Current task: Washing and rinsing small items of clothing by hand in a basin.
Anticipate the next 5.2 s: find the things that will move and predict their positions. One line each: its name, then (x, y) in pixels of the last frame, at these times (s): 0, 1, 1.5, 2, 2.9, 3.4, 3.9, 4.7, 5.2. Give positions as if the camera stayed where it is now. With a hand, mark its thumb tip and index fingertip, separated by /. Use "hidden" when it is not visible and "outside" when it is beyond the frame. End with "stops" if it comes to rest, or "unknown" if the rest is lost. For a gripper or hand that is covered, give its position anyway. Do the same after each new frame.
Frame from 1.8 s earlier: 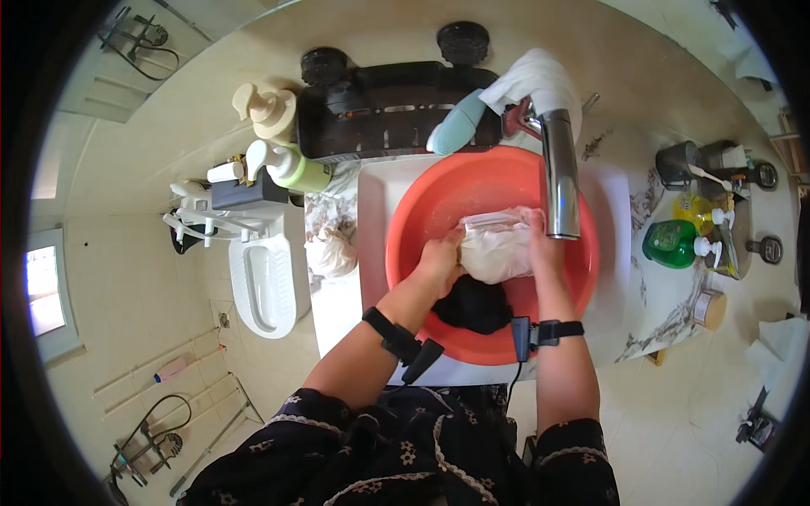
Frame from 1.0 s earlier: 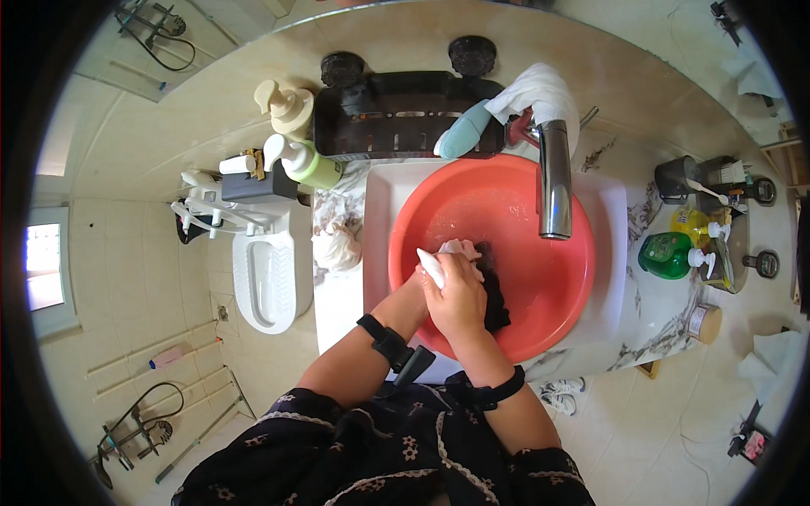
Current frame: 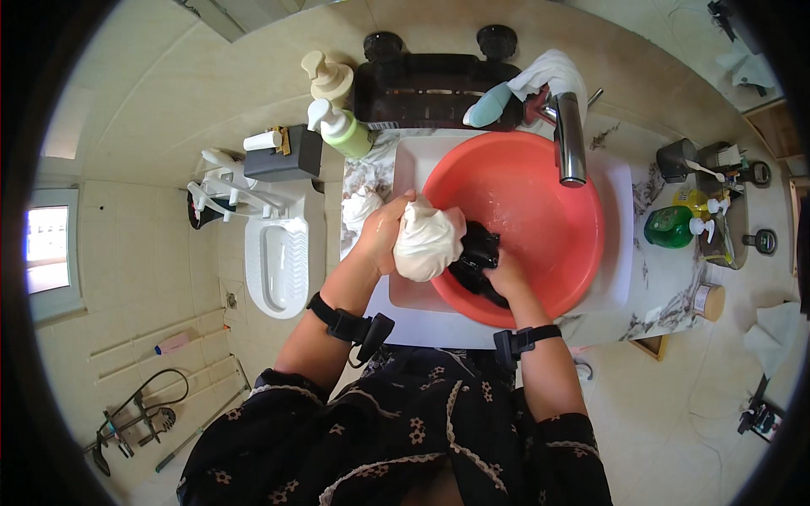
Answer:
pale pink garment: (428, 240) (394, 279) (361, 262) (363, 254) stops
black garment: (478, 262) (519, 214) (524, 227) (524, 227) (530, 230) (508, 242) (503, 233) (490, 244) (521, 253)
left hand: (407, 188)/(424, 198) (398, 272)/(393, 273) (370, 258)/(368, 249) (386, 260)/(398, 243) (518, 218)/(489, 207) (505, 208)/(520, 219) (480, 212)/(506, 221) (485, 204)/(512, 220) (506, 243)/(506, 229)
right hand: (480, 266)/(496, 244) (514, 261)/(516, 215) (640, 229)/(632, 229) (711, 220)/(699, 232) (603, 233)/(583, 239) (536, 221)/(529, 213) (479, 269)/(492, 233) (503, 233)/(514, 234) (573, 233)/(584, 231)

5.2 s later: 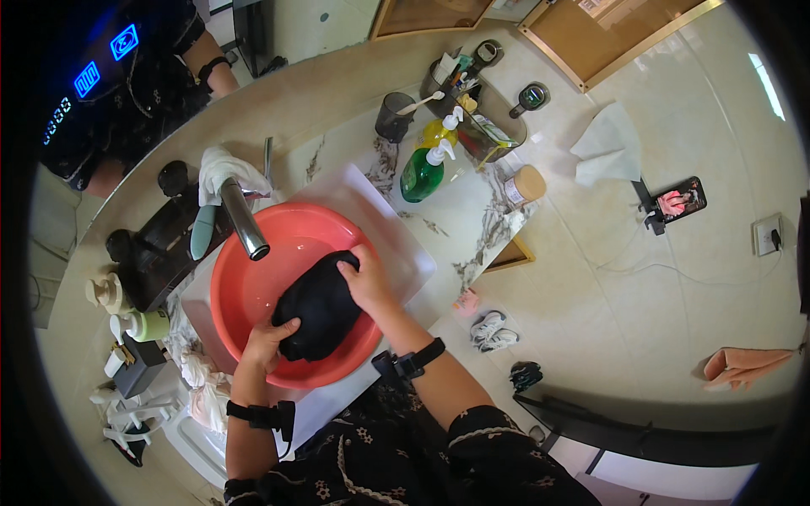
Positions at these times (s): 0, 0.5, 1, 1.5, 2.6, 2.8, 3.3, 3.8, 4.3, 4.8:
black garment: (318, 307) (293, 324) (276, 321) (282, 322) (295, 295) (294, 301) (328, 303) (325, 315) (315, 316) (315, 316)
left hand: (293, 314)/(292, 300) (274, 304)/(287, 303) (263, 311)/(274, 293) (267, 302)/(285, 295) (276, 293)/(298, 285) (278, 293)/(298, 290) (274, 296)/(300, 295) (302, 293)/(316, 293) (283, 294)/(309, 294) (279, 292)/(303, 290)
right hand: (338, 259)/(348, 249) (294, 310)/(303, 300) (271, 344)/(275, 331) (287, 329)/(286, 301) (287, 312)/(293, 291) (293, 294)/(301, 282) (369, 249)/(346, 258) (312, 293)/(318, 283) (432, 182)/(425, 196) (446, 139)/(442, 158)

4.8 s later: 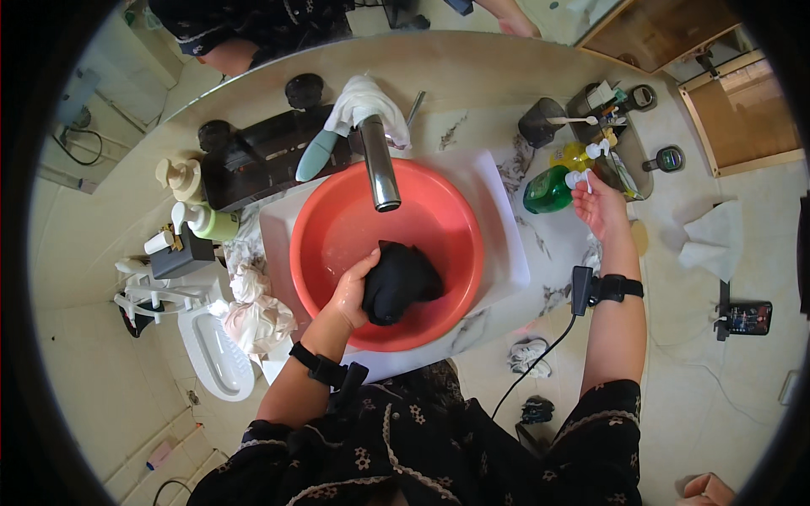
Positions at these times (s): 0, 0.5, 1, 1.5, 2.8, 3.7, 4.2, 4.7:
black garment: (400, 282) (401, 280) (409, 268) (399, 291) (368, 282) (385, 274) (363, 274) (358, 271)
left hand: (376, 246)/(399, 253) (375, 245)/(402, 246) (360, 242)/(386, 239) (372, 254)/(390, 256) (354, 254)/(379, 256) (361, 249)/(380, 251) (356, 257)/(378, 252) (349, 261)/(371, 249)
right hand: (590, 168)/(579, 184) (595, 179)/(576, 200) (361, 279)/(379, 248) (366, 263)/(375, 256) (377, 273)/(392, 252) (406, 228)/(409, 229) (349, 290)/(360, 272) (359, 281)/(370, 256)

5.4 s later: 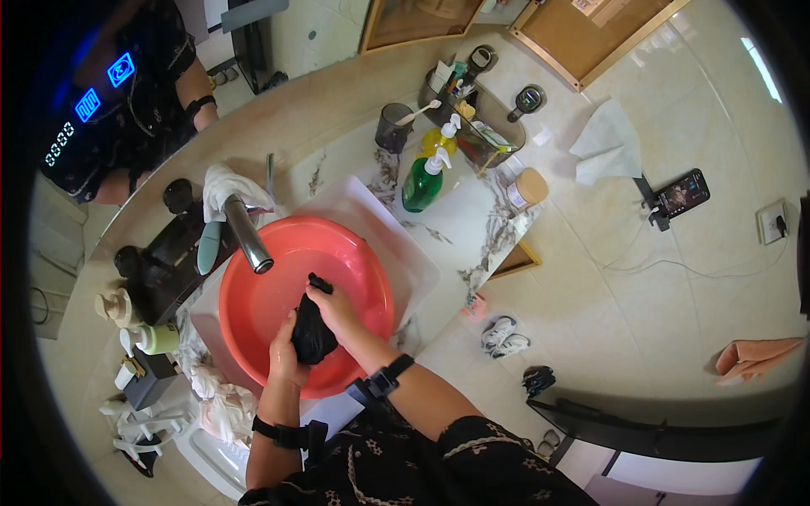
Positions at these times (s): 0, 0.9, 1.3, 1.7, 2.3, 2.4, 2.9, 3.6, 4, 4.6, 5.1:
black garment: (314, 326) (317, 333) (331, 335) (319, 334) (324, 327) (325, 324) (307, 313) (298, 334) (312, 325) (301, 302) (315, 309)
left hand: (289, 311)/(308, 312) (289, 318)/(305, 310) (309, 311)/(324, 308) (291, 312)/(311, 310) (315, 312)/(314, 314) (305, 312)/(308, 311) (301, 327)/(279, 308) (281, 316)/(299, 313) (283, 306)/(298, 304) (316, 322)/(295, 297) (278, 301)/(285, 304)
right hand: (308, 285)/(308, 280) (299, 292)/(304, 291) (317, 299)/(322, 290) (324, 312)/(314, 307) (302, 308)/(309, 306) (313, 293)/(311, 292) (315, 337)/(307, 298) (277, 335)/(279, 313) (293, 285)/(303, 294) (315, 322)/(302, 290) (318, 292)/(322, 271)

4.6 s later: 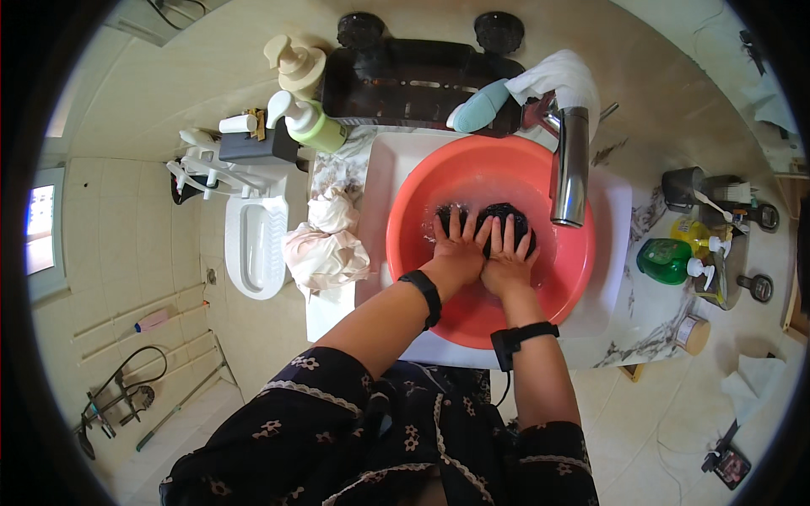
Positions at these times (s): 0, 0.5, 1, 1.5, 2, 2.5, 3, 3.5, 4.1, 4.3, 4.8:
black garment: (487, 228) (490, 244) (463, 234) (496, 251) (444, 236) (460, 275) (434, 240) (415, 242) (414, 243) (423, 249) (459, 264)
red plastic basin: (491, 240) (491, 240) (491, 240) (491, 240) (491, 240) (491, 240) (501, 237) (575, 281) (623, 304) (622, 314) (554, 316)
left hand: (482, 257)/(488, 218) (475, 209)/(470, 212) (457, 218)/(475, 220) (467, 232)/(472, 239) (450, 216)/(467, 229) (463, 243)/(478, 252) (419, 209)/(429, 212) (395, 211)/(407, 213) (395, 215)/(405, 214) (408, 223)/(417, 219) (483, 284)/(501, 276)
right hand: (480, 254)/(497, 219) (506, 232)/(525, 220) (449, 245)/(459, 233) (528, 222)/(538, 217) (437, 240)/(450, 228) (467, 238)/(468, 243) (559, 298)/(568, 288) (634, 325)/(640, 313) (640, 391)/(647, 387) (639, 390)/(649, 382) (603, 384)/(617, 361)

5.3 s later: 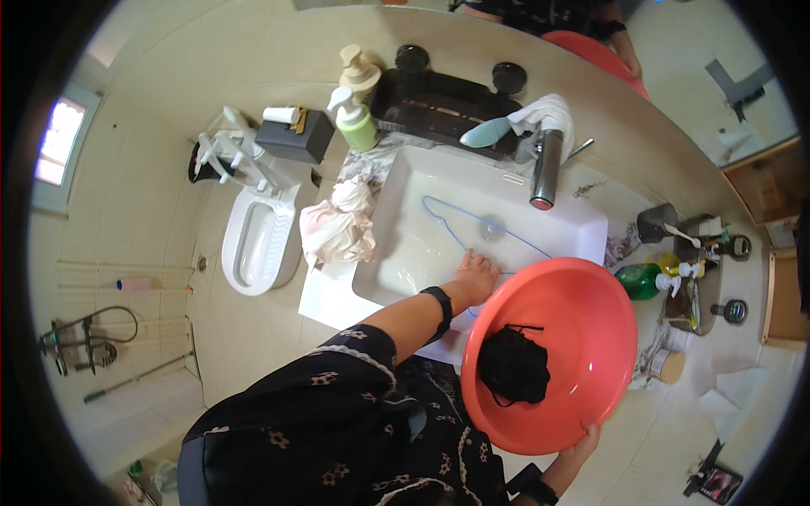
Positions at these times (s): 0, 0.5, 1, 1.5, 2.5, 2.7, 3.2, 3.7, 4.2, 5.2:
pale pink garment: (337, 235) (337, 235) (337, 235) (337, 235) (356, 235) (410, 226) (482, 273) (482, 273) hidden hidden
red plastic basin: (551, 355) (556, 357) (525, 271) (489, 252) (489, 252) (489, 252) (489, 252) (489, 252) hidden hidden
blue wire hanger: (487, 247) (462, 231) (281, 215) (447, 330) (509, 347) (498, 364) (489, 453) outside outside outside
small white garment: (353, 195) (353, 195) (353, 195) (353, 195) (364, 207) (429, 196) (513, 275) hidden hidden hidden
left hand: (492, 282)/(493, 270) (470, 250)/(465, 250) (301, 242)/(304, 235) (426, 334)/(440, 326) (358, 222)/(366, 184) (415, 215)/(419, 173) (443, 407)/(438, 403) (375, 493)/(380, 488) outside outside
right hand: (587, 421)/(596, 397) (599, 415)/(606, 390) (572, 325)/(579, 305) (549, 349)/(586, 317) (497, 411)/(523, 394) (470, 424)/(498, 414) (425, 447)/(452, 459) outside outside outside

